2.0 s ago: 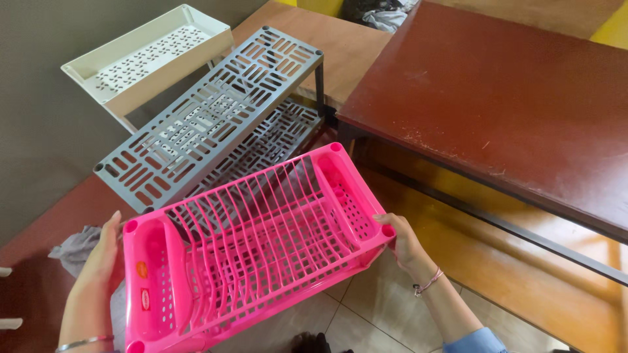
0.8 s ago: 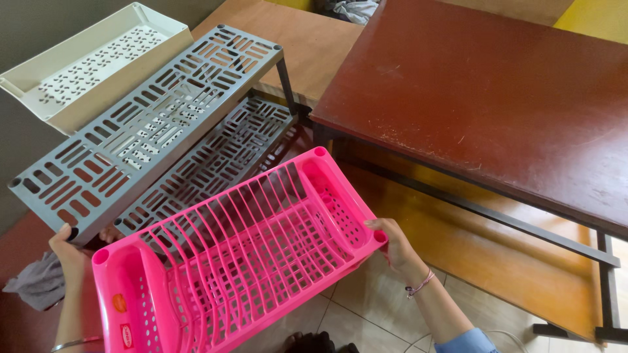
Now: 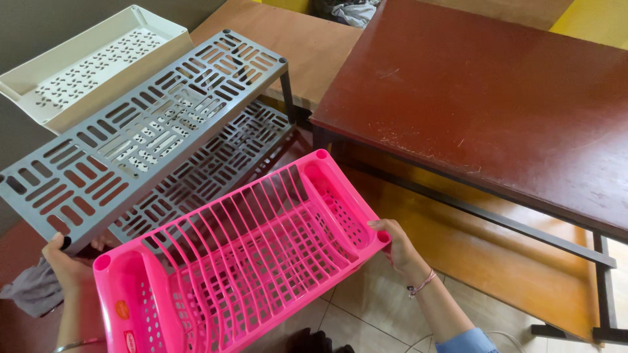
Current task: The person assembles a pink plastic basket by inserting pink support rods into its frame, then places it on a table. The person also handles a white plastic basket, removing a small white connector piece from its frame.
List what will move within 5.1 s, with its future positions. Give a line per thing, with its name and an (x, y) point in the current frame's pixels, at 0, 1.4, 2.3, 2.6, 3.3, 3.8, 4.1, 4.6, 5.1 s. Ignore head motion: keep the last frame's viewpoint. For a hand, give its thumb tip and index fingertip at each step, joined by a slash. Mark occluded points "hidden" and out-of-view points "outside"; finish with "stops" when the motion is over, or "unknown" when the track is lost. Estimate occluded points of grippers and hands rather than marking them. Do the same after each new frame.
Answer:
pink slatted dish rack tray: (242, 265) (248, 260) (244, 248) (237, 250) (239, 239) (248, 254) (191, 282) (155, 299) (166, 307)
pink perforated basket: (255, 277) (254, 275) (268, 300) (265, 302) (268, 296) (272, 306) (234, 316) (189, 311) (172, 324)
pink support rod: hidden hidden (370, 253) (367, 255) (369, 259) (379, 264) (341, 278) hidden hidden
gray two-tier plastic rack: (152, 135) (168, 142) stops
left hand: (60, 237)/(83, 234) (64, 276)/(77, 269) outside/(148, 348) outside (126, 339)/(141, 327) (88, 345)/(120, 319) outside outside/(29, 345) (27, 321)/(30, 291)
right hand: (380, 223)/(373, 222) (379, 217)/(368, 218) (368, 205)/(360, 215) (361, 205)/(354, 217) (371, 207)/(361, 215) (384, 212)/(373, 217) (342, 239)/(333, 246) (294, 267)/(285, 274) (291, 273)/(290, 248)

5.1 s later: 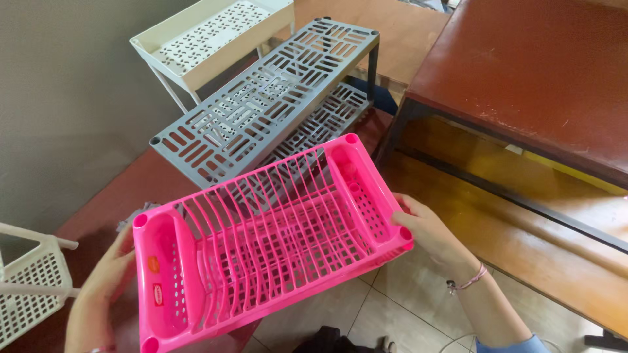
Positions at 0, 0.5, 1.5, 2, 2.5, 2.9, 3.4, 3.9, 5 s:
pink slatted dish rack tray: (270, 240) (267, 243) (286, 240) (286, 240) (257, 256) (259, 250) (253, 248) (257, 243) (255, 233)
pink perforated basket: (275, 255) (273, 263) (266, 266) (266, 263) (246, 275) (253, 267) (247, 269) (250, 270) (259, 261)
left hand: (149, 241)/(148, 217) (163, 241)/(160, 224) (159, 234)/(161, 219) (146, 235)/(173, 234) (125, 231)/(148, 228) (122, 231)/(143, 224) (102, 322)/(125, 291) (117, 317)/(132, 289) (54, 325)/(31, 309)
right hand: (392, 218)/(383, 199) (325, 173)/(327, 139) (253, 180)/(274, 171) (241, 189)/(259, 177) (224, 196)/(245, 192) (213, 291)/(204, 230) (249, 321)/(231, 302) (232, 325)/(208, 307) (241, 315)/(219, 297)

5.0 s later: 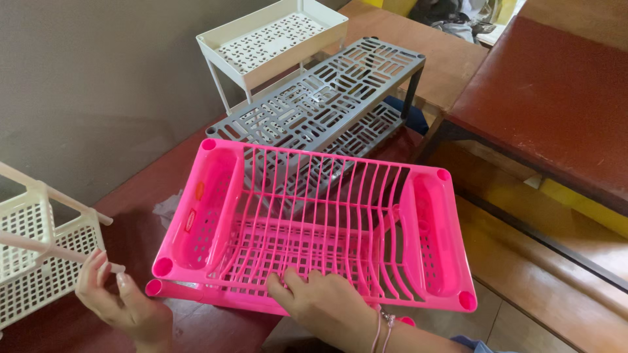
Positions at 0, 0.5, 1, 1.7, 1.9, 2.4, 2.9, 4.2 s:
pink slatted dish rack tray: (316, 224) (370, 199) (459, 167) (599, 140) (614, 149) (625, 155) (598, 133) (598, 121)
left hand: (125, 279)/(109, 261) (231, 240)/(239, 204) (331, 179)/(337, 155) (497, 116)/(491, 113) (532, 131)/(507, 109) (554, 160)/(543, 110) (505, 141)/(522, 112) (335, 201)/(336, 179)
right hand: (294, 298)/(277, 277) (358, 276)/(341, 256) (602, 195)/outside outside outside outside outside (442, 229)/(449, 183)

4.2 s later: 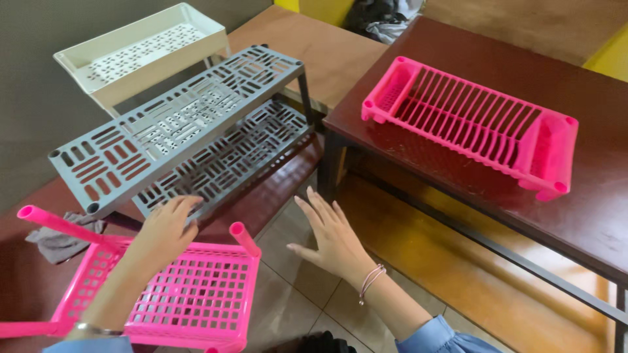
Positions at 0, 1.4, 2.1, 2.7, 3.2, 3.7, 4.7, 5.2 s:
pink perforated basket: (165, 294) (177, 289) (179, 285) (176, 287) (174, 289) stops
pink support rod: (245, 240) (241, 232) (233, 235) (228, 236) (234, 232) (222, 232) (211, 232) (197, 226)
left hand: (196, 222)/(198, 199) (225, 263)/(221, 239) (225, 259)/(223, 234) (225, 252)/(224, 236) (224, 251)/(223, 236) (223, 250)/(222, 236) stops
right hand: (291, 247)/(301, 198) (240, 227)/(248, 235) (239, 245)/(253, 236) (239, 242)/(251, 237) (234, 219)/(247, 235) (232, 217)/(240, 226) (229, 240)/(230, 225) (222, 223)/(236, 223)

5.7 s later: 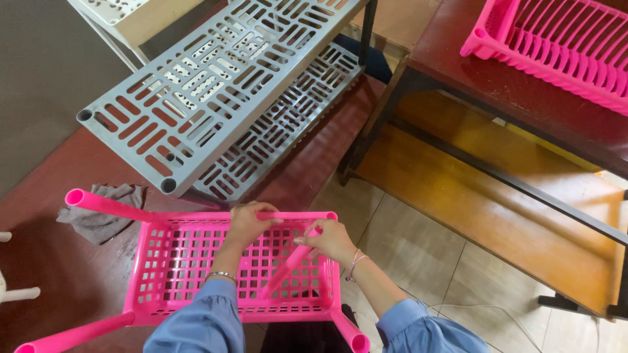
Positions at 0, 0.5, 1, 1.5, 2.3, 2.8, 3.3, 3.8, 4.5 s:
pink perforated basket: (235, 267) (234, 264) (229, 264) (225, 255) (222, 258) (223, 259) (231, 264) (233, 268) (249, 254)
pink support rod: (292, 261) (281, 274) stops
pink support rod: (348, 329) (348, 329) (338, 321) (338, 314) (354, 318) (349, 304) (283, 289) (261, 300) (259, 313)
pink support rod: (77, 335) (77, 335) (77, 335) (77, 335) (77, 335) (77, 335) (77, 335) (77, 335) (99, 352)
left hand: (280, 222)/(274, 212) (274, 216)/(273, 202) (279, 227)/(259, 208) (271, 289)/(255, 243) (270, 284)/(254, 244) (271, 285)/(255, 244) (260, 279)/(256, 250) (261, 274)/(255, 253) (139, 344)/(125, 322)
right hand: (299, 241)/(309, 236) (337, 243)/(323, 228) (326, 332)/(327, 307) (314, 288)/(324, 312) (324, 292)/(333, 306) (345, 264)/(342, 262) (287, 263)/(310, 241) (287, 270)/(295, 248) (338, 250)/(343, 245)

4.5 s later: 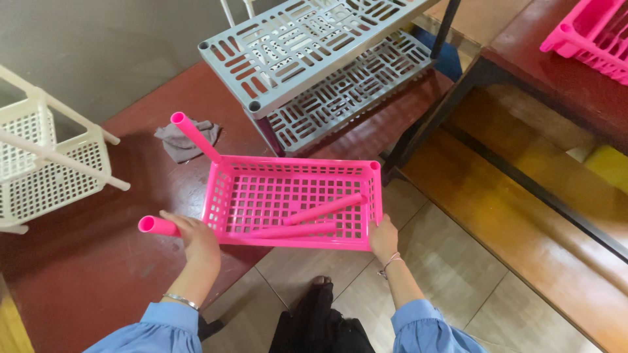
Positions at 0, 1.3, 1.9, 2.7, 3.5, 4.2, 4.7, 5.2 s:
pink perforated basket: (292, 203) (306, 200) (300, 200) (302, 201) (301, 205) (302, 206) (296, 217) (302, 218)
pink support rod: (175, 228) (187, 221) (179, 215) (182, 221) (171, 208) (308, 222) stops
left hand: (199, 238)/(192, 218) (171, 229)/(114, 237) (181, 201)/(191, 211) (201, 214)/(196, 227) (188, 196)/(180, 210) (251, 183)/(234, 168) (208, 136)/(208, 141) (192, 144)/(196, 150)
right hand: (372, 220)/(378, 219) (385, 219)/(388, 217) (381, 215)/(384, 214) (384, 214)/(387, 214) (383, 217)/(387, 217) (385, 219)/(387, 216) (377, 227)/(377, 220) (382, 224)/(381, 220)

